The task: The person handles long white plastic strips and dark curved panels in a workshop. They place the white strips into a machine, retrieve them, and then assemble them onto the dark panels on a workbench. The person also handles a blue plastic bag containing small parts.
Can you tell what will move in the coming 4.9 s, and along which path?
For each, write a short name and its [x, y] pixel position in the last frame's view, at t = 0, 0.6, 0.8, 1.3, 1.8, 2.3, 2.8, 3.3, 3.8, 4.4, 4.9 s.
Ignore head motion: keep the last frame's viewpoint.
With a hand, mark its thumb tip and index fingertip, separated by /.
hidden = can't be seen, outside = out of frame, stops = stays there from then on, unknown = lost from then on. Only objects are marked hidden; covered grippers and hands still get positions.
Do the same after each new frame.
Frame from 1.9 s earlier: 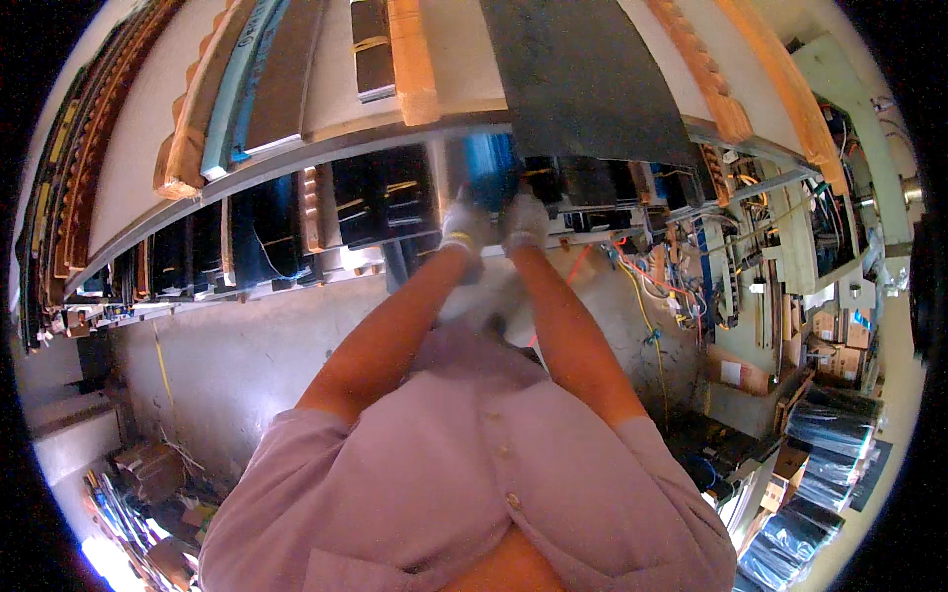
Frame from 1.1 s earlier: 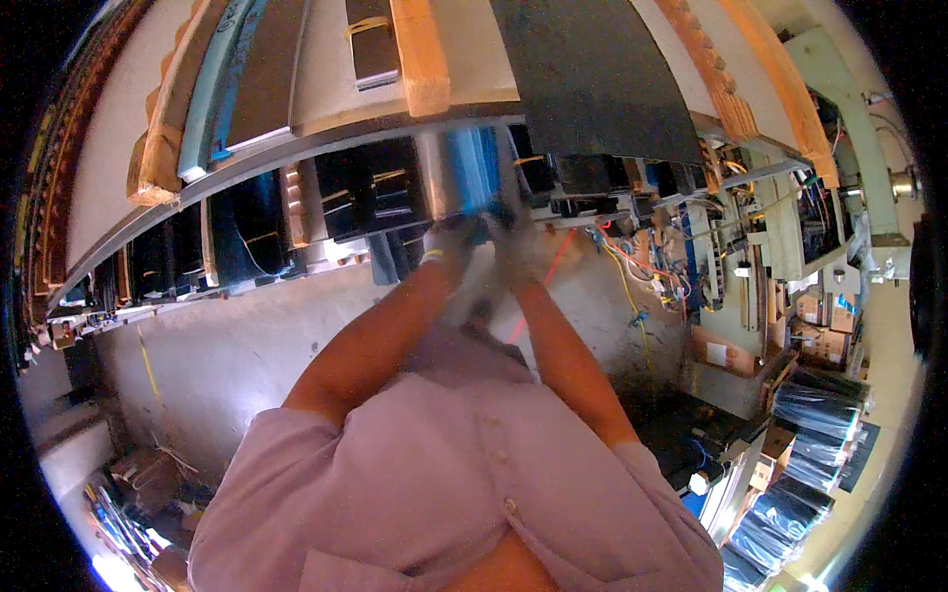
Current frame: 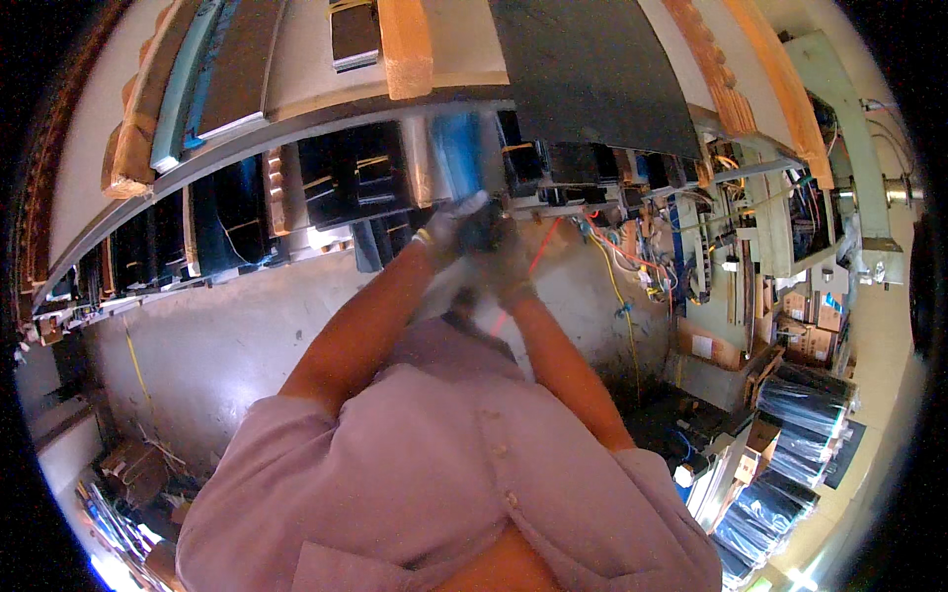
bundle of black and blue strips: [464, 163] [465, 165] [454, 166] [470, 176] [466, 173] [459, 172] [461, 174] [455, 173] [461, 169] [462, 160] [479, 151]
left hand: [475, 191]/[493, 198] [486, 211]/[486, 214] [473, 210]/[479, 212] [479, 204]/[500, 200] [480, 210]/[491, 207] [464, 211]/[488, 212] [466, 205]/[481, 210] [462, 199]/[478, 203] [467, 185]/[486, 187] [482, 186]/[498, 190] [480, 189]/[492, 189]
right hand: [473, 242]/[487, 216] [484, 237]/[494, 226] [531, 188]/[519, 194] [496, 239]/[497, 233] [491, 238]/[499, 225] [557, 142]/[569, 140] [568, 150]/[597, 135] [567, 152]/[603, 144] [499, 123]/[517, 101] [498, 117]/[503, 116] [505, 140]/[503, 144]

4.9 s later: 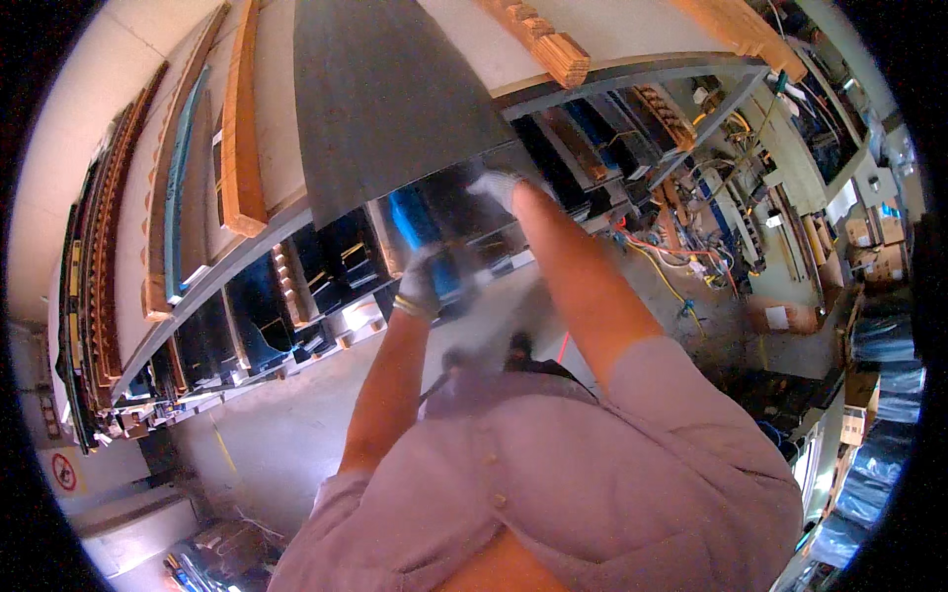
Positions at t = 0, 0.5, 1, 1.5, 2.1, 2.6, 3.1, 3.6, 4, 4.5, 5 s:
bundle of black and blue strips: [441, 212] [472, 217] [479, 213] [491, 209] [478, 209] [480, 214] [494, 214] [505, 223] [509, 232] [517, 218] [481, 228]
left hand: [436, 248]/[453, 243] [453, 268]/[474, 258] [483, 257]/[496, 255] [506, 258]/[502, 258] [504, 254]/[466, 238] [502, 252]/[489, 238] [489, 242]/[494, 246] [475, 234]/[491, 242] [481, 225]/[496, 232] [502, 217]/[516, 223] [473, 284]/[497, 286]
right hand: [470, 190]/[476, 193] [518, 255]/[524, 248] [511, 264]/[515, 253] [516, 253]/[520, 250] [507, 238]/[522, 233] [551, 191]/[565, 161] [535, 223]/[558, 187] [540, 229]/[547, 190] [556, 245]/[558, 228] [528, 209]/[539, 235] [513, 288]/[519, 281]

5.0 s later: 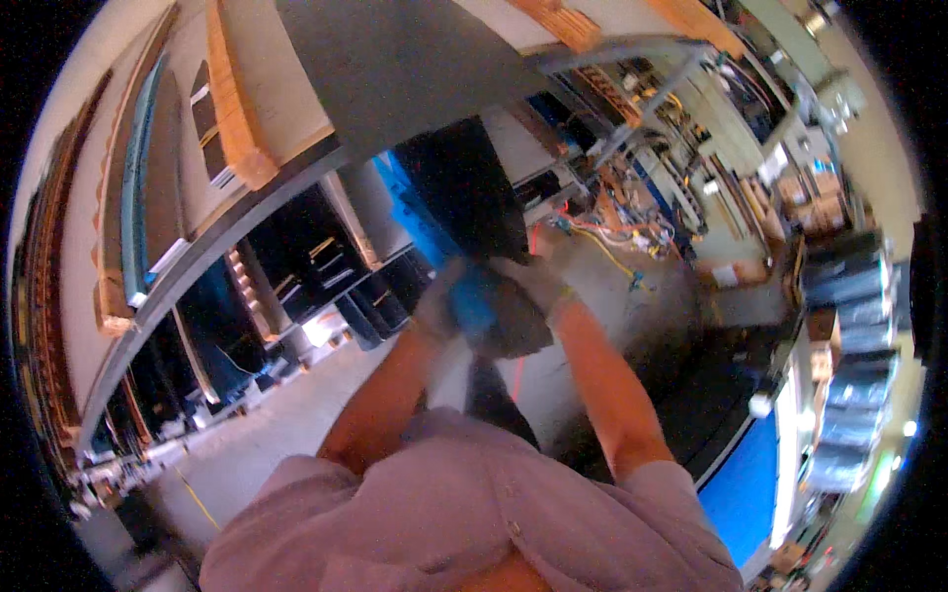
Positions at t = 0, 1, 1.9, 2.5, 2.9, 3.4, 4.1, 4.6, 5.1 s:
bundle of black and blue strips: [456, 207] [477, 590] hidden hidden hidden hidden hidden outside hidden
left hand: [458, 263]/[478, 265] outside unknown
right hand: [498, 263]/[498, 258] outside unknown

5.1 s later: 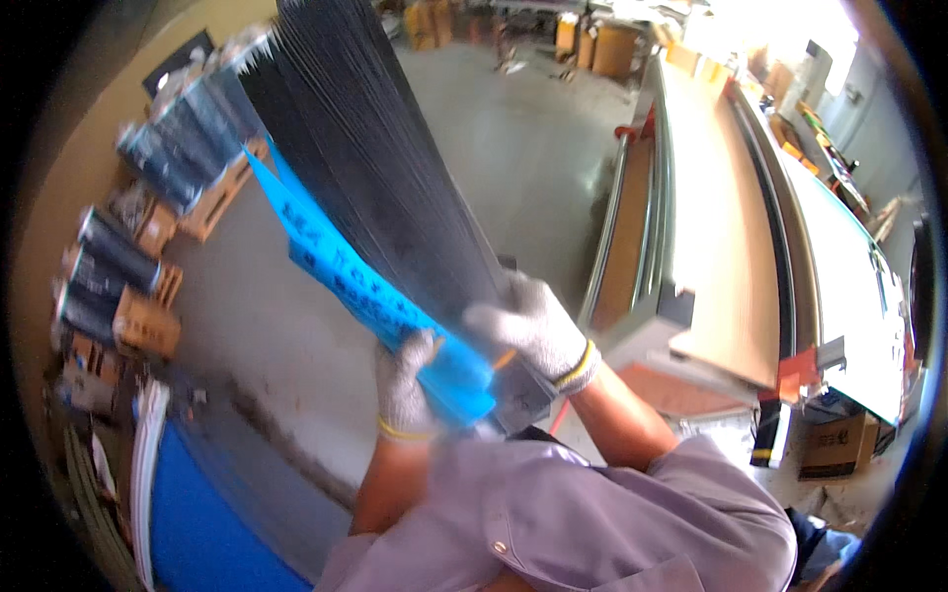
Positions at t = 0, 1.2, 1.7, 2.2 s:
bundle of black and blue strips: [378, 215] outside outside [679, 13]
left hand: [419, 336]/[429, 337] [532, 2]/[535, 8] outside [664, 15]/[667, 19]
right hand: [470, 322]/[463, 291] [542, 0]/[546, 7] outside/[599, 3] [669, 17]/[672, 23]

